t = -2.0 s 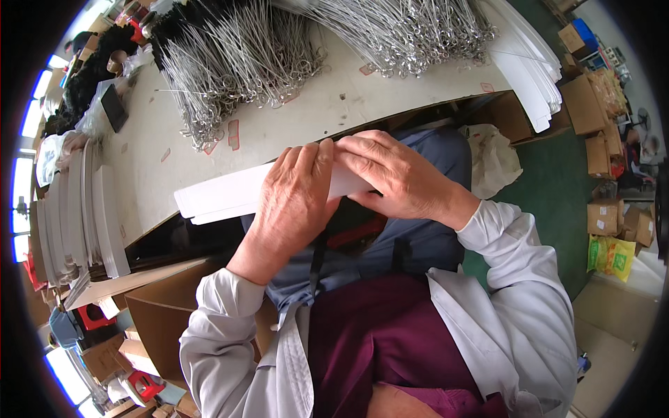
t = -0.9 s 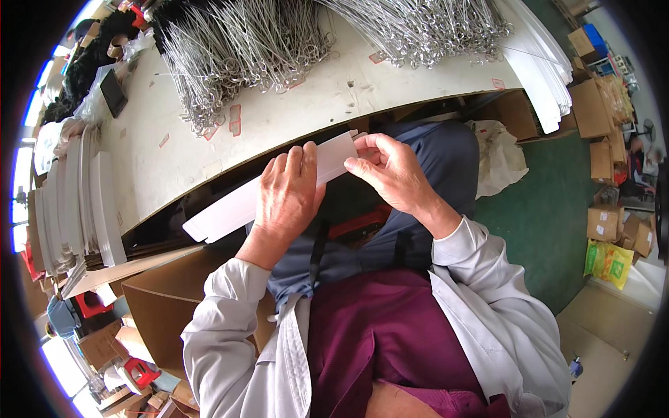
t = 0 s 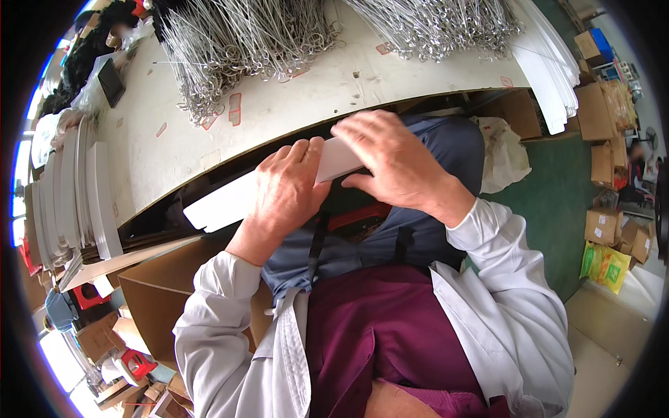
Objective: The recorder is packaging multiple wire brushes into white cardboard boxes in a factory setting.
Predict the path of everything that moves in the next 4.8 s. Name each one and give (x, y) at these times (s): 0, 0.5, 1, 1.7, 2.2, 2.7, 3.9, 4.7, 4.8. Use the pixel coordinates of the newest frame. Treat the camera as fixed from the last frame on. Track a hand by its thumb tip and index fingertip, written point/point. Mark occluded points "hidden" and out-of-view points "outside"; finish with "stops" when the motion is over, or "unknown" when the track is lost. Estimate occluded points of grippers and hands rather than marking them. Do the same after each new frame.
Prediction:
long white cardboard box: (278, 182) (300, 166) (296, 147) (290, 107) (297, 114) (292, 124) (324, 185) (328, 197) (324, 204)
left hand: (323, 179)/(320, 139) (306, 182)/(297, 140) (290, 174)/(276, 126) (290, 123)/(271, 93) (280, 151)/(250, 111) (227, 171)/(204, 142) (337, 209)/(315, 160) (340, 209)/(325, 187) (343, 208)/(323, 184)
right hand: (348, 175)/(340, 127) (354, 167)/(341, 126) (344, 149)/(331, 113) (332, 109)/(317, 81) (340, 126)/(334, 79) (377, 110)/(365, 84) (336, 180)/(335, 182) (332, 195)/(330, 175) (330, 197)/(329, 180)

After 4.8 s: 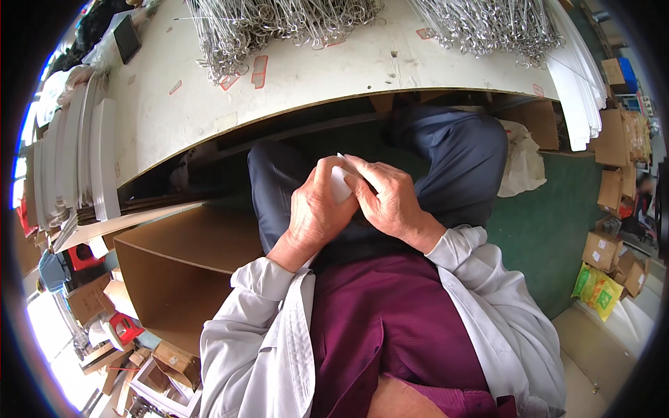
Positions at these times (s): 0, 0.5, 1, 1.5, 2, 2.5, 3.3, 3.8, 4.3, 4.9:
long white cardboard box: (341, 183) (343, 186) (346, 189) (345, 191) (341, 191) (338, 179) (181, 131) (182, 114) (171, 107) (171, 107)
left hand: (360, 189)/(343, 162) (358, 189)/(331, 161) (355, 195)/(336, 173) (357, 198)/(337, 172) (352, 199)/(331, 172) (348, 205)/(324, 168) (192, 97)/(167, 113) (183, 81)/(165, 81) (299, 32)/(288, 25) (292, 35)/(288, 27)
right hand: (349, 176)/(350, 158) (345, 173)/(346, 168) (351, 171)/(352, 177) (351, 174)/(354, 178) (344, 200)/(342, 174) (354, 167)/(348, 154) (380, 67)/(381, 64) (380, 71)/(379, 69) stops

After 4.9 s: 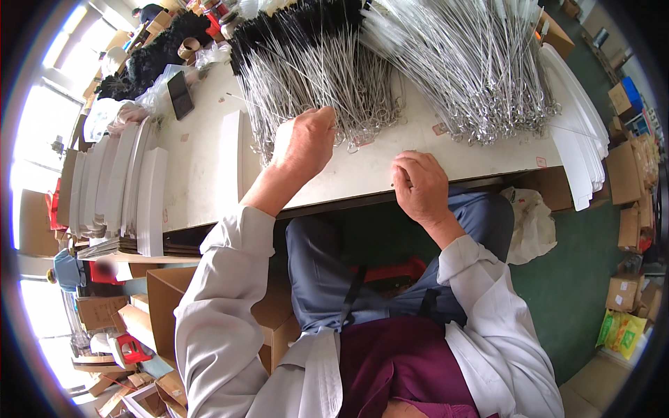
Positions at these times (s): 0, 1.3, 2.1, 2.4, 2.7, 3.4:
bunch of black-bristled wire brushes: hidden hidden (275, 151) (351, 173) (367, 182) (379, 191)
left hand: (330, 130)/(327, 122) (106, 40)/(125, 20) (154, 55)/(179, 45) (248, 87)/(253, 97) (289, 113)/(291, 126) (300, 126)/(303, 136)
right hand: (399, 166)/(400, 163) (316, 93)/(316, 67) (322, 77)/(272, 136) (360, 177)/(340, 191) (381, 207)/(370, 207) (391, 210)/(388, 223)

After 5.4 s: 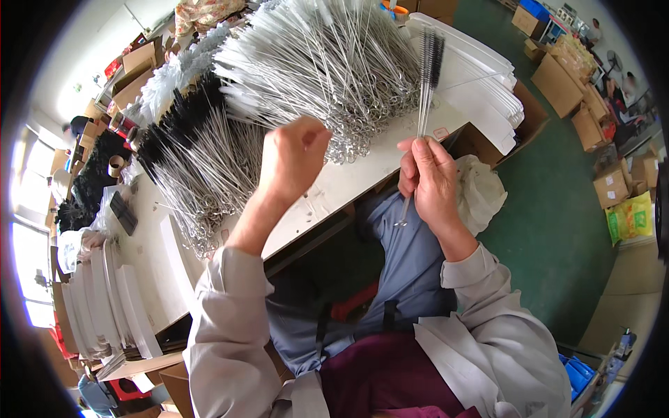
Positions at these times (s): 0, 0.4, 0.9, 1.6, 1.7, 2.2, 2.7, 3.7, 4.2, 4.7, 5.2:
bunch of black-bristled wire brushes: (423, 117) (409, 106) (359, 95) (362, 49) (353, 42) (362, 42) (256, 172) (302, 246) (297, 253) (283, 249) (273, 232)
bunch of white-bristled wire brushes: hidden hidden hidden (304, 66) (292, 61) (242, 125) (294, 221) (299, 268) (310, 276) (314, 283) (268, 277)
left hand: (327, 134)/(322, 129) (334, 96)/(331, 107) (353, 102)/(349, 117) (307, 88)/(318, 96) (292, 89)/(304, 96) (234, 168)/(249, 170) (265, 263)/(272, 270) (240, 260)/(243, 251) (249, 263)/(257, 265) (257, 252)/(258, 269) (211, 241)/(224, 244)
right hand: (422, 139)/(401, 149) (403, 122)/(400, 132) (361, 124)/(370, 126) (356, 51)/(346, 68) (348, 44)/(340, 61) (352, 38)/(343, 53) (287, 177)/(300, 179) (319, 260)/(329, 275) (315, 266)/(319, 279) (306, 267)/(307, 281) (293, 250)/(292, 265)

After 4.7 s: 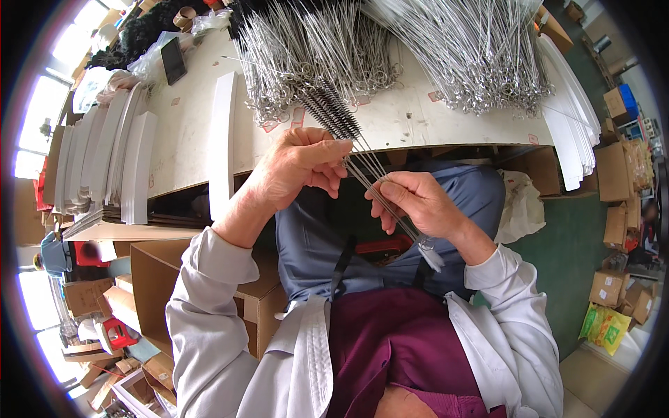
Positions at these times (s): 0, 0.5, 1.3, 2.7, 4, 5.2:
bunch of black-bristled wire brushes: (365, 155) (366, 132) (353, 111) (363, 120) (358, 120) (355, 130)
bunch of white-bristled wire brushes: (387, 204) (361, 171) (354, 188) (367, 187) (362, 188) (342, 167)
left hand: (342, 143)/(334, 161) (314, 100)/(322, 112) (332, 116)/(337, 125) (340, 121)/(345, 132) (338, 126)/(342, 132) (326, 139)/(326, 139)
right hand: (383, 184)/(372, 200) (382, 159)/(366, 176) (353, 158)/(353, 152) (356, 162)/(353, 157) (356, 161)/(354, 158) (370, 160)/(371, 170)

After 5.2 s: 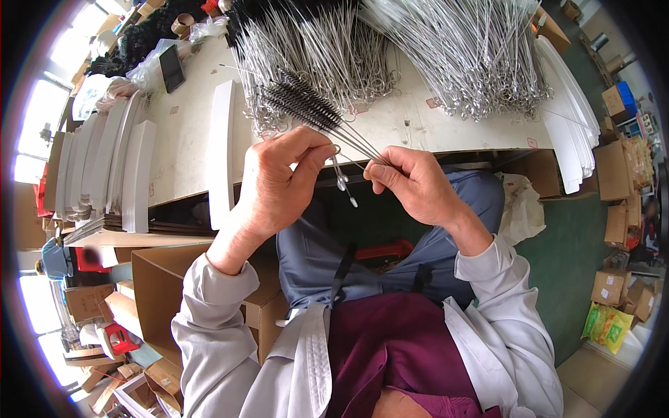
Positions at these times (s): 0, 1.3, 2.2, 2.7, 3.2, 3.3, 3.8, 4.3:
long white cardboard box: (221, 153) (221, 153) (221, 153) (221, 153) (221, 153) (221, 153) (199, 164) (181, 168)
bunch of black-bristled wire brushes: (353, 139) (341, 133) (353, 164) (349, 172) (351, 171) (349, 173) (344, 186) (329, 213)
bunch of white-bristled wire brushes: (341, 178) (357, 191) (347, 179) (341, 175) (347, 175) (345, 178) (339, 189) (324, 219)
left hand: (324, 150)/(324, 150) (322, 133)/(329, 145) (283, 118)/(286, 123) (279, 124)/(281, 127) (248, 176)/(217, 159) (243, 180)/(207, 166) (221, 187)/(224, 181) (209, 158)/(222, 151)
right hand: (369, 169)/(370, 179) (353, 161)/(341, 178) (372, 182)/(360, 198) (365, 195)/(357, 201) (373, 192)/(369, 203) (369, 194)/(366, 203) (365, 203)/(362, 213) (357, 232)/(358, 241)

